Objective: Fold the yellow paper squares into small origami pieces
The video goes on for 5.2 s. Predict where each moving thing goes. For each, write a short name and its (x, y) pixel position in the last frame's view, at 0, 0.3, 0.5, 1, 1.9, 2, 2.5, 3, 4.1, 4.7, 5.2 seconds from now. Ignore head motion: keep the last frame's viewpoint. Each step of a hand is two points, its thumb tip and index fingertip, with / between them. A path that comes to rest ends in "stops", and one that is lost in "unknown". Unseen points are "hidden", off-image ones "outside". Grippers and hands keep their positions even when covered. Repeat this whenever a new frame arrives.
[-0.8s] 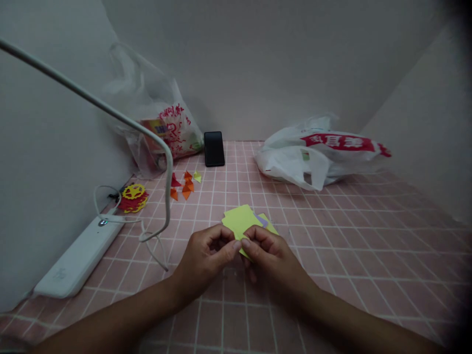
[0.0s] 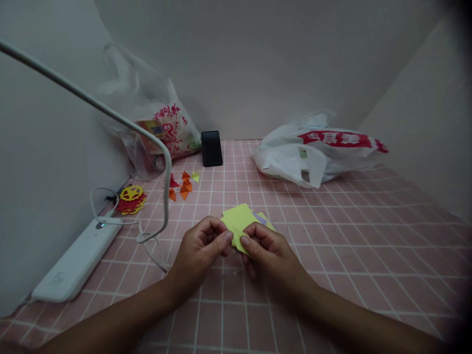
left hand: (234, 233)/(229, 237) (235, 238)/(232, 243) (233, 239)/(230, 243) (235, 239)/(226, 230) (235, 235)/(229, 242) (234, 233)/(229, 244) (234, 233)/(232, 241) (235, 235)/(230, 242) (246, 245)/(237, 251) (240, 244)/(229, 247) (241, 243)/(229, 247)
right hand: (238, 234)/(245, 248) (238, 237)/(244, 248) (237, 239)/(246, 249) (236, 239)/(244, 250) (234, 244)/(242, 252) (234, 245)/(242, 254) (236, 244)/(241, 252) (236, 249)/(235, 258) (239, 237)/(245, 253) (239, 238)/(243, 248) (239, 240)/(247, 249)

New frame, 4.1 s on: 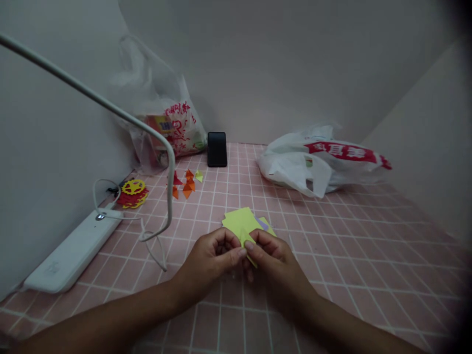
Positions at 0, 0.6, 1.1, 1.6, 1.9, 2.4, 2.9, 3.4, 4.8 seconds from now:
folded yellow origami paper: (247, 244) (242, 245) (242, 247) (242, 258) (242, 262) (240, 261) (240, 253) (243, 247) (236, 246)
left hand: (251, 250)/(240, 254) (243, 248)/(232, 250) (245, 246)/(232, 250) (246, 259)/(236, 257) (247, 260)/(235, 258) (247, 258)/(235, 254) (249, 254)/(238, 261) (242, 245)/(236, 253) (234, 231)/(231, 250)
right hand: (243, 241)/(247, 257) (243, 241)/(246, 252) (244, 244)/(249, 253) (239, 250)/(245, 249) (241, 251)/(247, 255) (241, 247)/(248, 252) (243, 245)/(247, 253) (245, 242)/(248, 254) (238, 252)/(247, 261)

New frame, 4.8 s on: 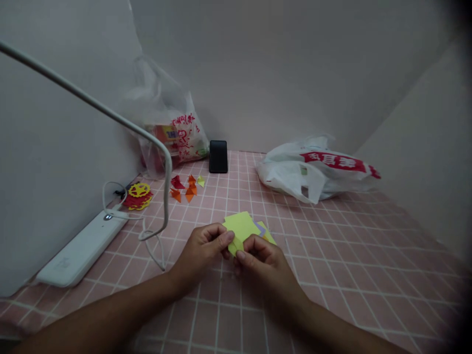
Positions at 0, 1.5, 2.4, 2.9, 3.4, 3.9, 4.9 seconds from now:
folded yellow origami paper: (235, 246) (238, 240) (240, 243) (244, 239) (243, 240) (241, 243) (237, 244)
left hand: (233, 231)/(230, 249) (240, 241)/(234, 247) (244, 246)/(237, 239) (240, 243)/(234, 237) (241, 246)/(238, 245) (238, 248)/(237, 249) (242, 244)/(238, 248)
right hand: (236, 251)/(245, 260) (241, 243)/(248, 247) (244, 241)/(248, 242) (246, 239)/(249, 242) (245, 238)/(248, 245) (243, 244)/(247, 251) (242, 243)/(246, 249)

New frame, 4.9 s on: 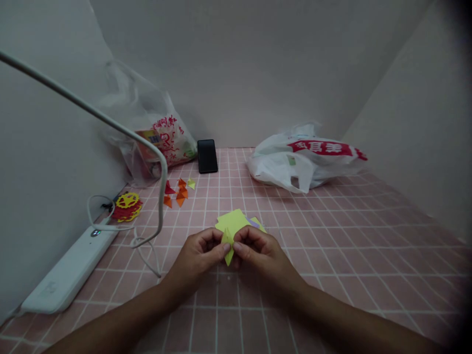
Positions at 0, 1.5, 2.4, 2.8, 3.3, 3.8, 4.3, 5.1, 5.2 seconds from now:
folded yellow origami paper: (228, 245) (233, 242) (231, 239) (231, 243) (228, 234) (231, 237) (230, 239) stops
left hand: (233, 245)/(231, 249) (238, 248)/(227, 254) (221, 228)/(220, 241) (232, 242)/(225, 255) (229, 234)/(222, 240) (233, 241)/(227, 247) (232, 246)/(229, 245) stops
right hand: (232, 244)/(237, 249) (239, 233)/(244, 247) (240, 229)/(245, 242) (233, 239)/(237, 254) (233, 239)/(236, 242) (233, 240)/(238, 248) (233, 245)/(237, 252) stops

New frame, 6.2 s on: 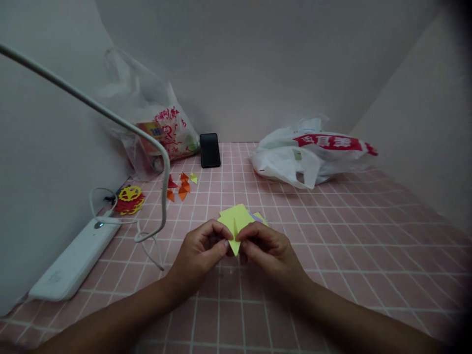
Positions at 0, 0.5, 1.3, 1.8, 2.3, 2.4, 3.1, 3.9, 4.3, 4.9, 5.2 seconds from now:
left hand: (232, 243)/(230, 240) (231, 240)/(227, 237) (234, 239)/(230, 244) (236, 241)/(234, 244) (233, 235)/(232, 243) (233, 236)/(231, 244) (226, 237)/(227, 243) (234, 243)/(236, 242) (231, 239)/(234, 244) (233, 237)/(229, 247) (228, 231)/(222, 243)
right hand: (242, 244)/(239, 244) (240, 240)/(238, 238) (237, 240)/(238, 244) (238, 232)/(242, 240) (237, 238)/(240, 246) (237, 239)/(241, 246) (238, 238)/(239, 245) (238, 239)/(240, 245) (241, 234)/(243, 231) (233, 240)/(241, 246) (232, 238)/(236, 246)

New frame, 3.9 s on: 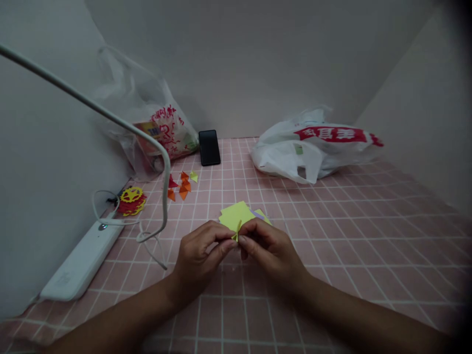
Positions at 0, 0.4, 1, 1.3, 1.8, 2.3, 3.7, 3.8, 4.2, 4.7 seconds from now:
left hand: (235, 242)/(237, 241) (232, 238)/(235, 242) (234, 236)/(230, 246) (229, 230)/(223, 242) (232, 233)/(231, 239) (236, 235)/(235, 241) (234, 232)/(235, 242) (234, 232)/(235, 243) (236, 234)/(235, 245) (237, 238)/(232, 248)
right hand: (238, 238)/(241, 244) (241, 233)/(244, 230) (233, 239)/(242, 244) (233, 237)/(238, 244) (237, 236)/(240, 236) (239, 237)/(240, 237) (239, 237)/(241, 239) (239, 236)/(241, 235) (238, 237)/(243, 240) (240, 239)/(242, 245)

